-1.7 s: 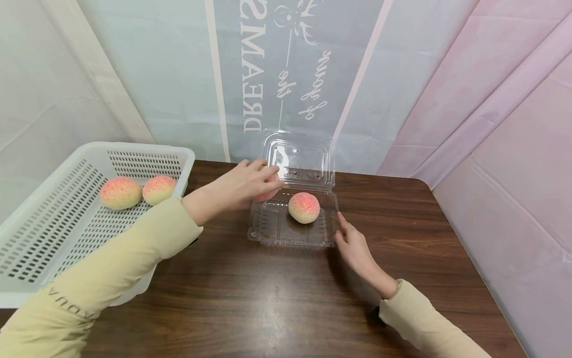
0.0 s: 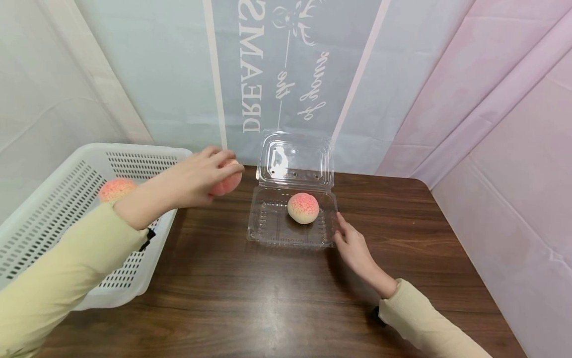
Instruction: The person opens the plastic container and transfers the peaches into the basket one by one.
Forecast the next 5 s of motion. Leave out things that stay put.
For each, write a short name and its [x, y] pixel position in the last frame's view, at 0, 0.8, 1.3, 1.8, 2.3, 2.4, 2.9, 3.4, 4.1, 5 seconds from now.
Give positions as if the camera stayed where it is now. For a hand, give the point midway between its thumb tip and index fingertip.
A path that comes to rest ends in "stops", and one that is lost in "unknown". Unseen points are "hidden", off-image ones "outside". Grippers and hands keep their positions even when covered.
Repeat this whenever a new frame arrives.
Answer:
reddish pink peach: [224, 179] [198, 180] [182, 179] [168, 182] [159, 188] [157, 189] [153, 197] [148, 205] [144, 218] [144, 223]
left hand: [229, 182] [201, 182] [184, 183] [172, 186] [165, 192] [162, 194] [156, 201] [152, 208] [151, 223] [157, 227]

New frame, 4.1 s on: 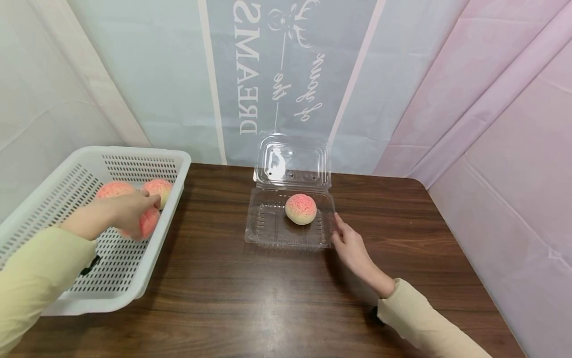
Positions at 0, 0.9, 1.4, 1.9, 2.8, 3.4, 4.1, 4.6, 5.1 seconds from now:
reddish pink peach: [140, 221] [141, 226] [134, 232] stops

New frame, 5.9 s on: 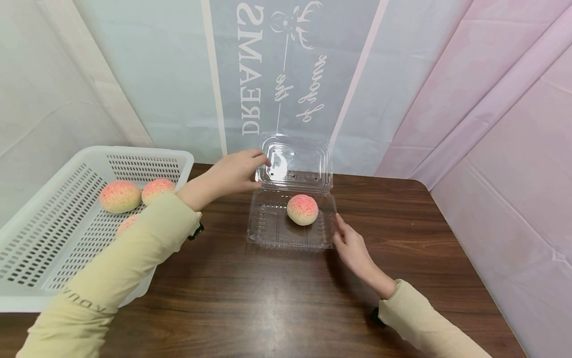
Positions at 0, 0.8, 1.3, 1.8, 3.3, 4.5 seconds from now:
left hand: [269, 175] [285, 183] [294, 189] [299, 195] [310, 210] [309, 220]

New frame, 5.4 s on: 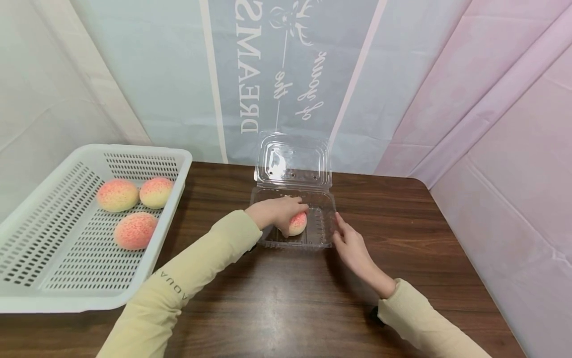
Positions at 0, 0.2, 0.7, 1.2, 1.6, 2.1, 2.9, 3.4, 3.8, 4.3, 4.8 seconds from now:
pink and yellow peach: [293, 222] [294, 221] [296, 218] [297, 215] [297, 210] [295, 205] [292, 200] [288, 198] [285, 195] [279, 192] [274, 190]
left hand: [303, 224] [303, 223] [302, 221] [303, 219] [304, 214] [303, 211] [301, 200] [300, 199] [293, 194] [287, 191] [281, 191]

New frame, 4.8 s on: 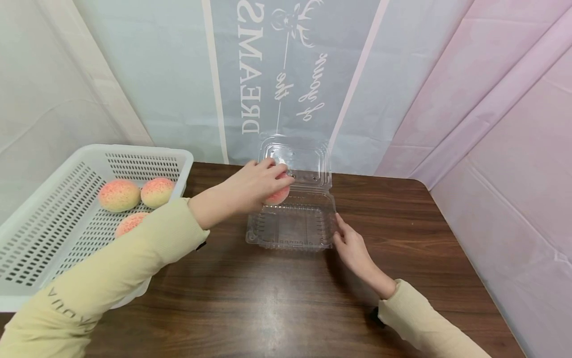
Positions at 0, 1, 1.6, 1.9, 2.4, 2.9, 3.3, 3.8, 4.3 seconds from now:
pink and yellow peach: [275, 191] [258, 191] [240, 188] [233, 188] [220, 184] [205, 183] [193, 182] [178, 182] [163, 182]
left hand: [282, 192] [265, 192] [250, 191] [240, 190] [224, 187] [210, 184] [197, 185] [180, 183] [169, 186]

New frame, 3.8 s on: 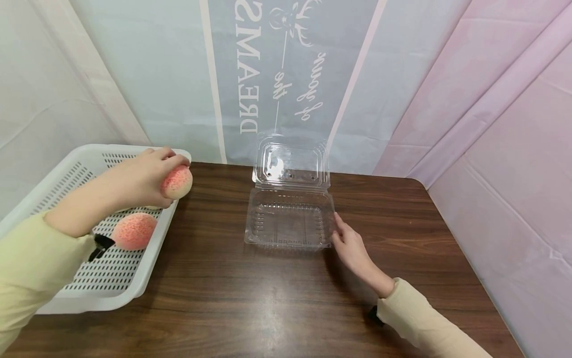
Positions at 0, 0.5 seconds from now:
pink and yellow peach: [176, 182] [161, 182]
left hand: [178, 184] [167, 187]

